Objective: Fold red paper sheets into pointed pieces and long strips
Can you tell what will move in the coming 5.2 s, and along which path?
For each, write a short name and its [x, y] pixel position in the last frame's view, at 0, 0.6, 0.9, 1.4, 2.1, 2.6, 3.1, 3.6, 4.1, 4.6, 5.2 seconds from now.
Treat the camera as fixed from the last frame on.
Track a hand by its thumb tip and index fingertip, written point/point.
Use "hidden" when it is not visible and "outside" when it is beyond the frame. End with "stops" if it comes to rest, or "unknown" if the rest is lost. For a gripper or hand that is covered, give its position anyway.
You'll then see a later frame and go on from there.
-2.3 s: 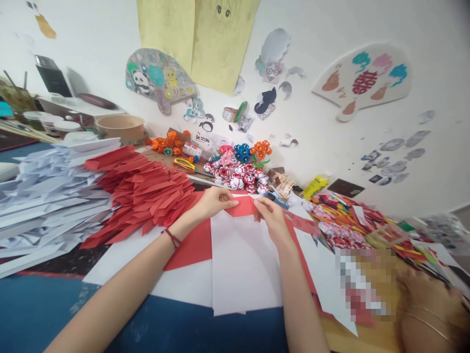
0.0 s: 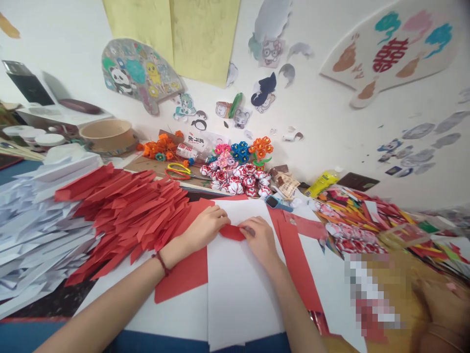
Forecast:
left hand: [224, 222]/[230, 225] [226, 226]/[229, 227] [225, 227]/[228, 227] [228, 231]/[223, 233] [229, 234]/[222, 235] [222, 232]/[223, 236] [216, 233]/[228, 230] [220, 234]/[227, 236] [220, 232]/[223, 237] [217, 235]/[222, 232] [223, 232]/[219, 234]
right hand: [243, 228]/[238, 228] [244, 228]/[238, 230] [244, 231]/[237, 231] [242, 230]/[237, 234] [243, 234]/[239, 239] [248, 239]/[238, 238] [249, 238]/[236, 230] [247, 242]/[235, 234] [247, 240]/[235, 232] [241, 247]/[238, 226] [242, 241]/[240, 242]

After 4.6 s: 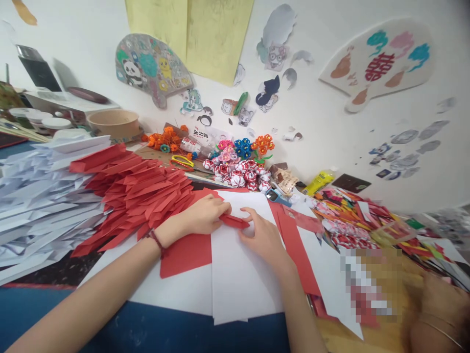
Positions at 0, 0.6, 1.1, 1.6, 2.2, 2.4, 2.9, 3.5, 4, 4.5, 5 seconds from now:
left hand: [221, 218]/[226, 216] [227, 216]/[223, 219] [224, 219]/[223, 221] [222, 216]/[220, 220] [223, 214]/[218, 218] [223, 214]/[218, 217] [223, 214]/[218, 217] [228, 222]/[236, 223] [219, 220]/[223, 223] [219, 226]/[224, 228] [231, 214]/[230, 211]
right hand: [244, 231]/[242, 210] [245, 225]/[243, 227] [242, 225]/[243, 228] [244, 222]/[245, 226] [243, 221]/[244, 226] [243, 221]/[244, 225] [243, 220]/[244, 225] [245, 222]/[250, 226] [247, 223]/[251, 227] [246, 224]/[242, 224] [244, 219]/[244, 220]

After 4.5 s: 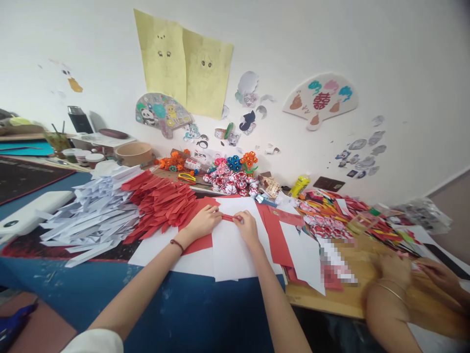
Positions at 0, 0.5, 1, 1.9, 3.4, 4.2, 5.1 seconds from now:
red paper folded into a long strip: [228, 218] [229, 218] [230, 219] [232, 220] [234, 209] [150, 194] [135, 179]
left hand: [218, 221]/[221, 223] [225, 213]/[225, 211] [229, 214]/[228, 214] [225, 218]/[224, 219] [223, 208]/[225, 205] [163, 185]/[162, 186] [138, 182]/[134, 182]
right hand: [236, 219]/[234, 219] [235, 216]/[236, 217] [237, 217]/[235, 217] [236, 221]/[235, 219] [246, 209]/[240, 208] [244, 208]/[239, 207] [242, 208]/[238, 208]

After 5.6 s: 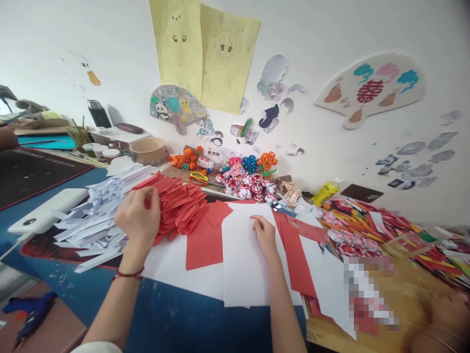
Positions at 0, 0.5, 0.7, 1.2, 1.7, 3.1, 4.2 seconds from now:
small red paper sheet: [218, 213] [218, 213] [227, 204] [251, 199] [253, 201] [243, 222] [241, 223]
left hand: [159, 193]/[157, 190] [225, 217]/[226, 220] [228, 213]/[230, 215] [245, 199]/[246, 200] [243, 208]/[250, 200] [250, 203]/[250, 203] [251, 203]/[251, 203]
right hand: [258, 221]/[251, 219] [257, 220]/[250, 219] [254, 218]/[249, 217] [259, 199]/[251, 199] [253, 200]/[248, 203] [254, 207]/[254, 204] [254, 208]/[254, 205]

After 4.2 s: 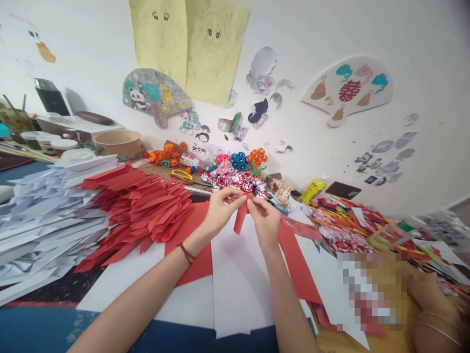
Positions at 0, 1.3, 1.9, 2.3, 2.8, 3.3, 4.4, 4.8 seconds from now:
small red paper sheet: [241, 214] [241, 218] [242, 216] [241, 214] [243, 212] [245, 214] [253, 211] [251, 211]
left hand: [246, 196]/[245, 196] [245, 196]/[244, 200] [247, 200]/[244, 206] [248, 203]/[244, 209] [247, 207]/[241, 214] [248, 214]/[241, 219] [247, 215]/[240, 227] [244, 210]/[242, 217]
right hand: [249, 201]/[248, 199] [249, 202]/[248, 202] [253, 201]/[251, 202] [254, 200]/[254, 201] [254, 200]/[254, 200] [255, 201]/[254, 201] [263, 200]/[264, 201] [262, 200]/[262, 201]

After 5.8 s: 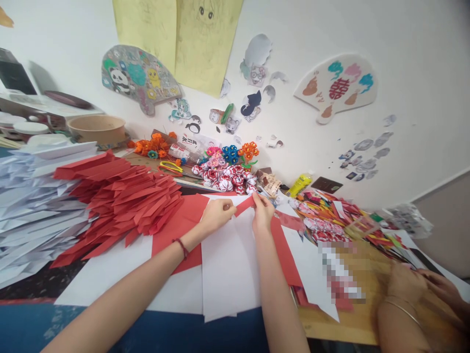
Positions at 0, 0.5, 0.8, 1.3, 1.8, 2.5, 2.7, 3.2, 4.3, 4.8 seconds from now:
small red paper sheet: [245, 205] [240, 205] [237, 201] [233, 198] [228, 207] stops
left hand: [233, 209]/[233, 216] [236, 208]/[235, 204] [237, 206]/[235, 203] [227, 197]/[225, 200] [225, 193]/[224, 195] [228, 191]/[227, 195] [230, 190]/[228, 192] [231, 194]/[227, 196] stops
right hand: [254, 193]/[254, 194] [254, 193]/[254, 199] [244, 193]/[243, 194] [232, 200]/[232, 194] [228, 202]/[229, 193] [228, 200]/[228, 194] [228, 200]/[229, 194] [228, 200]/[227, 195] stops

